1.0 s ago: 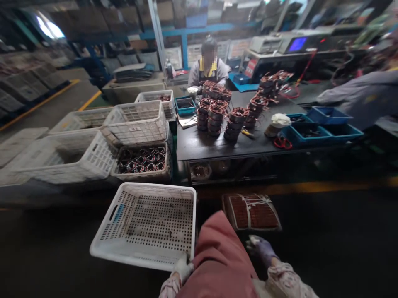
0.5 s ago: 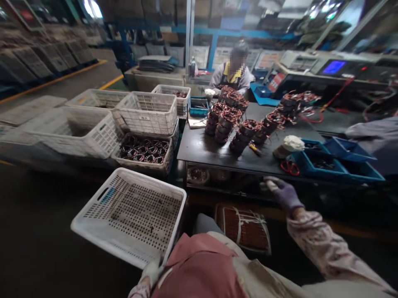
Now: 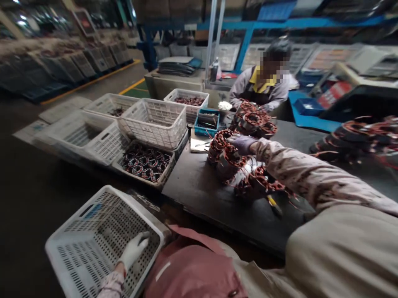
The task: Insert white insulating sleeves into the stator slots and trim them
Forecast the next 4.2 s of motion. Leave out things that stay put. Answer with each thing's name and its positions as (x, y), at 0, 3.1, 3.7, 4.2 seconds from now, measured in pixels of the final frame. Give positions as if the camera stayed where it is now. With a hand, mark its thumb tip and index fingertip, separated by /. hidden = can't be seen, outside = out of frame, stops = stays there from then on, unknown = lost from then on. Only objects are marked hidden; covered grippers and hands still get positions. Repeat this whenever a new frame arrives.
white perforated plastic crate with blue label: (104, 244) (116, 237) stops
pair of copper-wound stators: (233, 155) hidden hidden (117, 214)
pair of copper-wound stators: (219, 145) hidden hidden (137, 250)

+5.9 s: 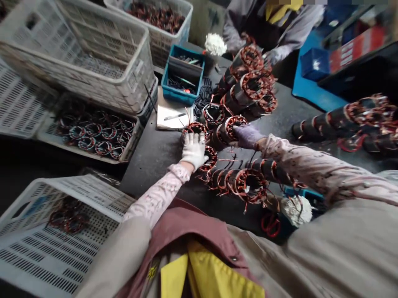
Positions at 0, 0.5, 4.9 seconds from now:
white perforated plastic crate with blue label: (59, 233) (59, 233) (36, 246)
pair of copper-wound stators: (195, 135) (186, 144) (53, 227)
pair of copper-wound stators: (232, 130) (234, 133) (73, 217)
left hand: (207, 156)/(201, 133) (195, 162)/(190, 143) (112, 222)/(117, 214)
right hand: (231, 144)/(232, 133) (224, 149)/(228, 138) (147, 155)/(144, 151)

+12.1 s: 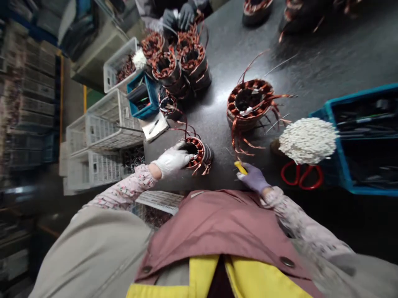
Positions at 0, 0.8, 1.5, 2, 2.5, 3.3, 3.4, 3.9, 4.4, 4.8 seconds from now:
yellow-handled screwdriver: (239, 166) (226, 172) (219, 170) (204, 164) (209, 174) (210, 172) (210, 172) (211, 166) (213, 168) (214, 169)
stack of copper-wound stators: (197, 153) (190, 156) (188, 157) (187, 153) (187, 153) (183, 148) (185, 154) (186, 152) (183, 152) (185, 154)
left hand: (189, 162)/(194, 159) (192, 169)/(192, 156) (189, 169)/(191, 163) (185, 166)/(185, 161) (183, 168)/(181, 160) (184, 165)/(181, 152) (185, 166)/(180, 157) (183, 165)/(179, 158) stops
right hand: (238, 172)/(236, 166) (226, 177)/(224, 166) (222, 174)/(220, 167) (206, 172)/(206, 163) (210, 177)/(210, 168) (199, 161)/(197, 160) (208, 172)/(208, 171) (211, 169)/(212, 167) unknown

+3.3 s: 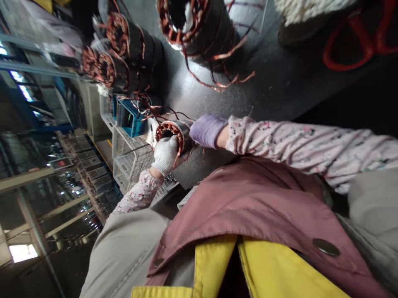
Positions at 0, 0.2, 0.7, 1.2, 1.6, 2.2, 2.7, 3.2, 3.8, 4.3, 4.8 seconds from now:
yellow-handled screwdriver: (221, 142) (220, 141) (219, 135) (224, 135) (228, 135) (225, 136) (221, 138) (234, 122) (253, 98) (266, 83) (277, 87)
stack of copper-wound stators: (176, 137) (182, 141) (182, 139) (179, 141) (182, 142) (181, 142) (182, 141) (178, 144) (151, 133) stops
stack of copper-wound stators with long leads: (196, 26) (196, 26) (196, 26) (196, 26) (196, 26) (196, 26) (196, 26) (196, 26) (196, 30) (196, 62) (199, 86)
left hand: (189, 153)/(179, 143) (190, 153)/(181, 147) (188, 154)/(180, 149) (186, 155)/(180, 150) (184, 155)/(179, 150) (185, 156)/(179, 151) (185, 156)/(179, 152) (184, 154)/(176, 147) (207, 49)/(190, 31) (195, 87)/(197, 71) unknown
right hand: (198, 139)/(198, 139) (217, 144)/(218, 142) (220, 139)/(223, 135) unknown

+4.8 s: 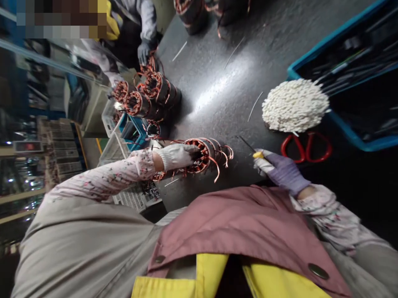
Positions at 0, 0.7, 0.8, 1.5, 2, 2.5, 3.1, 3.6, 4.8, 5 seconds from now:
yellow-handled screwdriver: (256, 154) (239, 158) (231, 157) (245, 164) (237, 161) (240, 160) (238, 159) (220, 160) (223, 154) (216, 153)
stack of copper-wound stators with long leads: (204, 136) (202, 158) (202, 158) (200, 153) (200, 154) (200, 154) (199, 155) (194, 152) stops
right hand: (255, 158)/(251, 152) (237, 164)/(236, 157) (233, 164)/(233, 160) (241, 167)/(235, 164) (235, 164)/(237, 161) (239, 164)/(241, 160) (237, 162)/(243, 161) (224, 164)/(222, 162) (221, 156)/(225, 155) (214, 156)/(216, 154)

